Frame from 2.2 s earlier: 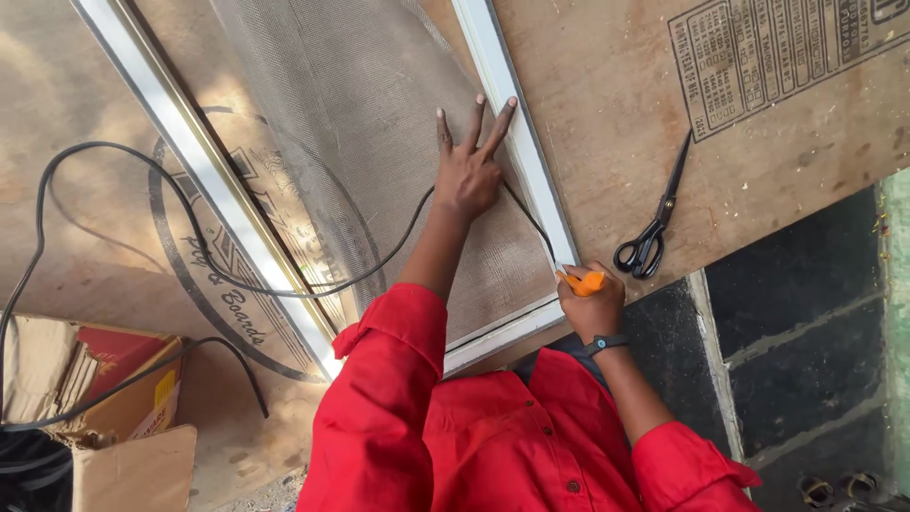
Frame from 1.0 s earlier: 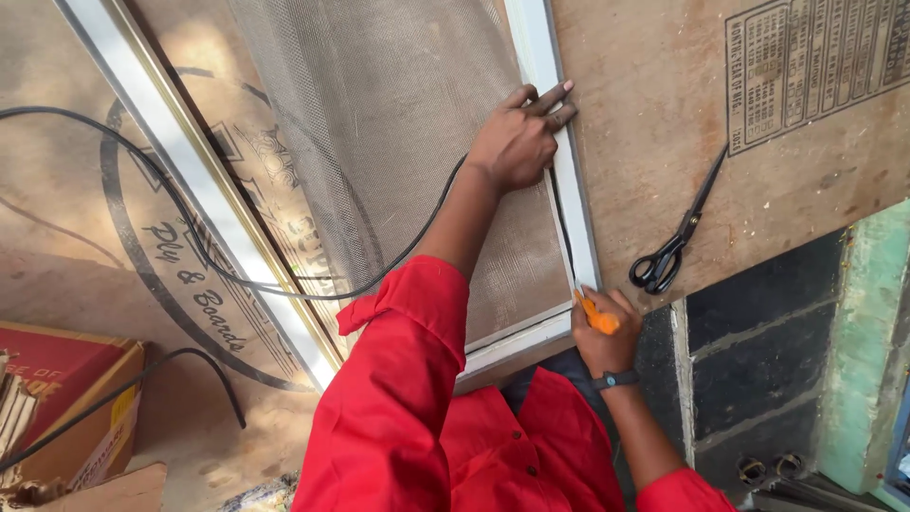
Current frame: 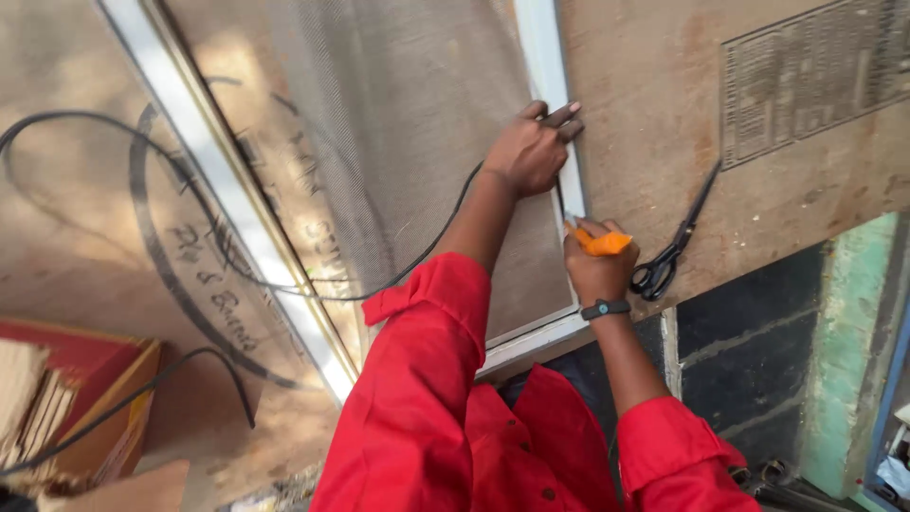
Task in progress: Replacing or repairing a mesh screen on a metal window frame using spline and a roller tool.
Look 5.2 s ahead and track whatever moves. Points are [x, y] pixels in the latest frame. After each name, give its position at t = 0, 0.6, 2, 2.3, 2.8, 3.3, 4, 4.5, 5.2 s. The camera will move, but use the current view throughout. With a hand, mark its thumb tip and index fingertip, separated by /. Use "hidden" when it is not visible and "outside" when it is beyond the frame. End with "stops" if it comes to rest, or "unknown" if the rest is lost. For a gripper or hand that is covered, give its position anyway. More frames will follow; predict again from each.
orange-handled spline roller: [599, 242] [592, 250] [573, 203] [573, 103] [574, 159] [572, 156] [560, 24] [546, 88] [562, 77]
black rubber spline cord: [220, 249] [223, 251] [199, 193] [190, 165] [157, 137] [167, 129] [168, 132] [166, 124] [183, 138]
left hand: [548, 167]/[548, 164] [551, 155]/[550, 149] [528, 78]/[533, 60] [532, 49]/[530, 50] [480, 45]/[465, 33] [519, 5]/outside outside outside [494, 132]/[487, 129]
right hand: [571, 241]/[577, 229] [567, 232]/[573, 224] [546, 176]/[550, 162] [536, 109]/[542, 105] [540, 154]/[546, 139] [541, 139]/[545, 122] [517, 30]/[527, 22] [513, 88]/[518, 73] [516, 61]/[524, 44]

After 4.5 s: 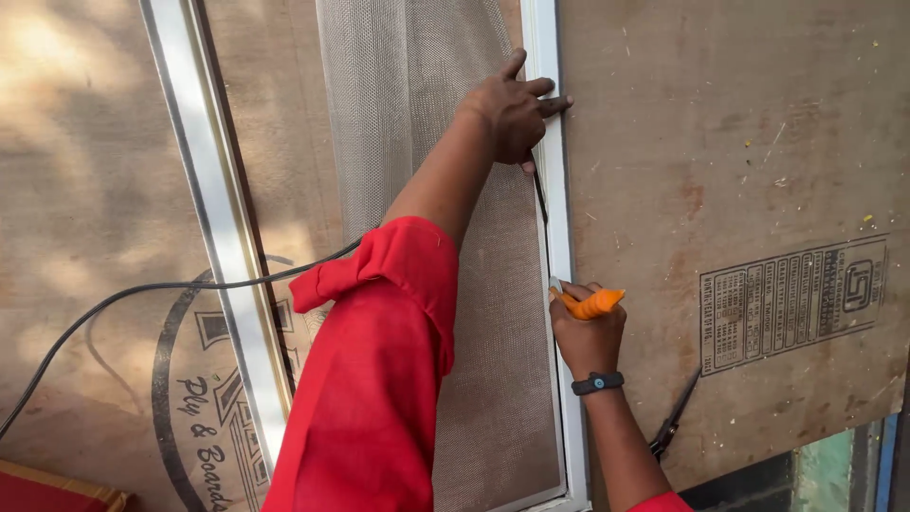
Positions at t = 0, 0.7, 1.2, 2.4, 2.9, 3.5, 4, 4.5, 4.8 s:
orange-handled spline roller: [589, 303] [606, 300] [624, 313] [602, 203] [638, 184] [629, 195] [627, 195] [602, 294] [603, 253]
black rubber spline cord: [213, 286] [228, 305] [234, 309] [256, 290] [254, 270] [237, 304] [250, 305] [261, 296] [260, 289]
left hand: [530, 175]/[525, 148] [535, 332]/[527, 324] [545, 366]/[536, 351] [541, 367]/[540, 355] [545, 346]/[543, 347] [547, 186]/[528, 178] [551, 158]/[548, 150] [564, 140]/[567, 119] [565, 130]/[568, 119]
right hand: [557, 296]/[562, 283] [564, 276]/[572, 262] [572, 278]/[578, 266] [565, 212]/[580, 201] [580, 212]/[594, 203] [570, 202]/[583, 193] [569, 200]/[584, 189] [567, 270]/[575, 257] [568, 237]/[580, 227]

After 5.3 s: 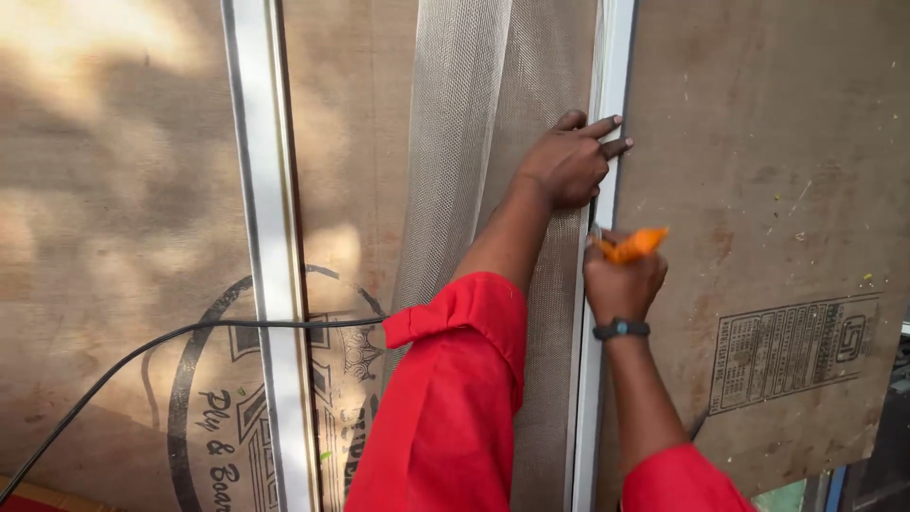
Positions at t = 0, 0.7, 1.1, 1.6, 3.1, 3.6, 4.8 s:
orange-handled spline roller: [630, 246] [616, 246] [592, 292] [618, 244] [640, 118] [660, 63] [552, 501]
white metal window frame: [435, 256] [435, 256] [435, 256] [435, 256] [435, 256] [435, 256] [392, 194]
black rubber spline cord: [270, 323] [244, 325] [266, 353] [277, 352] [294, 325] [269, 340] outside
left hand: [589, 184]/[591, 174] [553, 154]/[541, 131] [562, 138]/[560, 117] [576, 111]/[578, 110] [571, 69]/[582, 45] [573, 47]/[592, 11] outside
right hand: [593, 240]/[604, 233] [582, 233]/[590, 219] [569, 274]/[578, 258] [580, 225]/[590, 214] [576, 142]/[586, 133] [581, 89]/[595, 84] [519, 507]/[505, 486]

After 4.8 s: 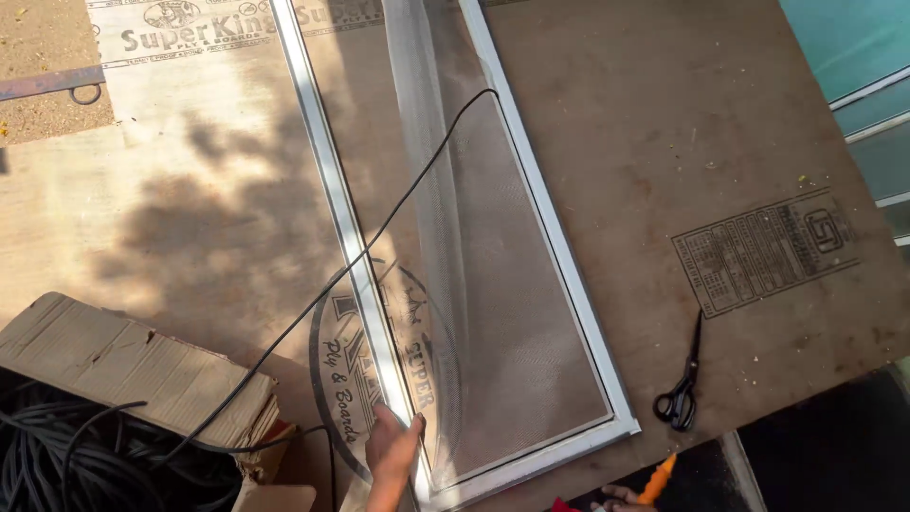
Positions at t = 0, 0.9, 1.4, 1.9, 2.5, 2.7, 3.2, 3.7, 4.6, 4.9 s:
orange-handled spline roller: [655, 484] outside hidden hidden [600, 307] [601, 315] [594, 305] [576, 277] [581, 262] [582, 255]
white metal window frame: [448, 213] [484, 322] stops
grey mesh screen sheet: [483, 228] [497, 315] [505, 340] [515, 367] [527, 347] [532, 348] [543, 351] [521, 345] [532, 344] [530, 337]
left hand: [422, 415]/[387, 411] outside/[468, 504] [582, 469]/[563, 465] [528, 250]/[530, 252] [562, 238]/[562, 241] [567, 235]/[562, 243] [575, 236]/[574, 244] [566, 233]/[566, 239] [561, 232]/[564, 232] [546, 208]/[552, 204]
right hand: [620, 488]/[606, 475] outside unknown

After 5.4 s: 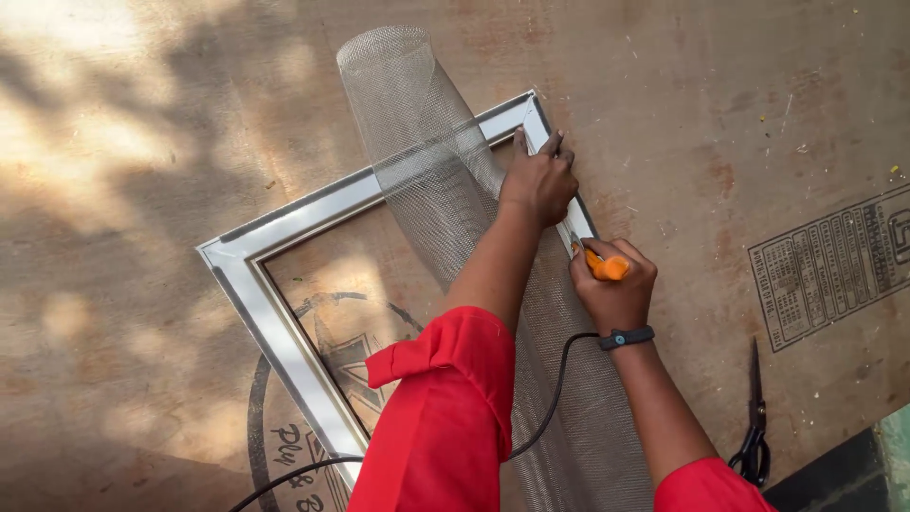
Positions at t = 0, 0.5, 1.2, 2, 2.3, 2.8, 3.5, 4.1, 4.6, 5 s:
orange-handled spline roller: [604, 265] [621, 300] [595, 249] [596, 248] [591, 230] [572, 188] [577, 162] [558, 91] [672, 341] [654, 389]
grey mesh screen sheet: [533, 356] [537, 363] [527, 351] [534, 340] [544, 339] [547, 336] [547, 329] [499, 335] [476, 362] [491, 371]
black rubber spline cord: [529, 442] [529, 442] [529, 442] [529, 442] [529, 442] [529, 442] [529, 442] [529, 442] [515, 309] [499, 268]
left hand: [561, 191]/[562, 191] [565, 184]/[562, 190] [540, 151]/[532, 148] [535, 147]/[537, 127] [534, 122]/[535, 127] [532, 121]/[532, 125] [535, 130]/[534, 128] [474, 289]/[458, 263] [480, 297]/[471, 272] [453, 262]/[441, 247]
right hand: [581, 248]/[586, 238] [608, 322]/[622, 325] [567, 243]/[572, 233] [569, 233]/[574, 224] [565, 218]/[569, 208] [548, 185]/[556, 180] [545, 160]/[553, 159] [512, 114]/[515, 109] [614, 327]/[608, 313] [629, 380]/[630, 366]

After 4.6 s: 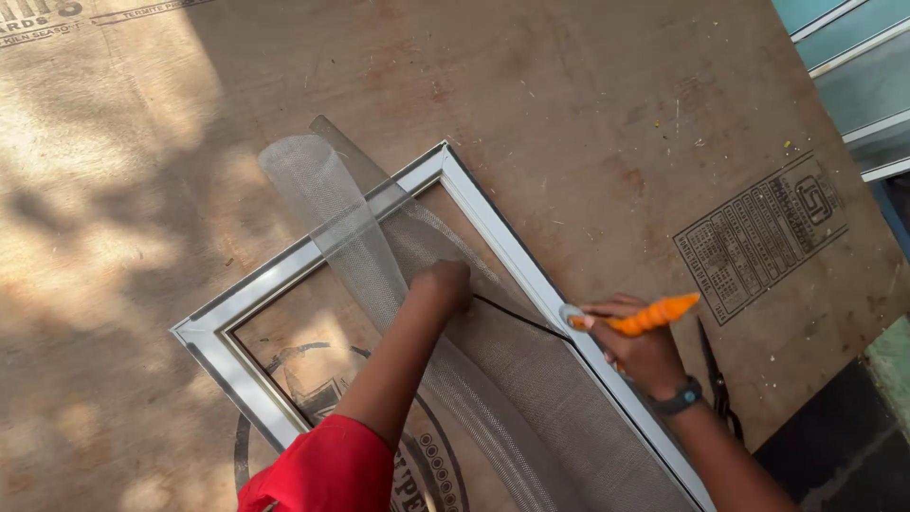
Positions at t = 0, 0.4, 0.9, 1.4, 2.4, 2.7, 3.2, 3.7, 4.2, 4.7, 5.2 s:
orange-handled spline roller: [638, 319] [636, 370] [634, 357] [639, 360] [628, 349] [631, 345] [636, 351] [631, 363] [630, 381] [608, 353] [623, 370]
grey mesh screen sheet: [476, 370] [488, 373] [494, 364] [495, 353] [551, 368] [551, 368] [509, 361] [500, 357] [497, 362] [506, 363] [508, 363]
black rubber spline cord: [491, 303] [475, 269] [456, 226] [485, 197] [481, 220] [669, 272] [483, 250] [489, 191] [398, 243] [391, 243] [382, 240]
left hand: [469, 304]/[460, 283] [439, 273]/[428, 262] [430, 236]/[420, 215] [464, 214]/[446, 204] [414, 210]/[410, 212] [622, 253]/[590, 256] [437, 222]/[412, 214] [453, 200]/[437, 175] [436, 156]/[436, 161] [438, 164]/[439, 164] [443, 156]/[446, 158]
right hand: [586, 313]/[580, 302] [613, 364]/[612, 352] [609, 350]/[610, 341] [610, 353]/[612, 344] [606, 344]/[608, 338] [608, 341]/[610, 335] [615, 342]/[616, 335] [608, 349]/[609, 339] [610, 362]/[611, 350] [591, 337]/[593, 326] [595, 348]/[597, 338]

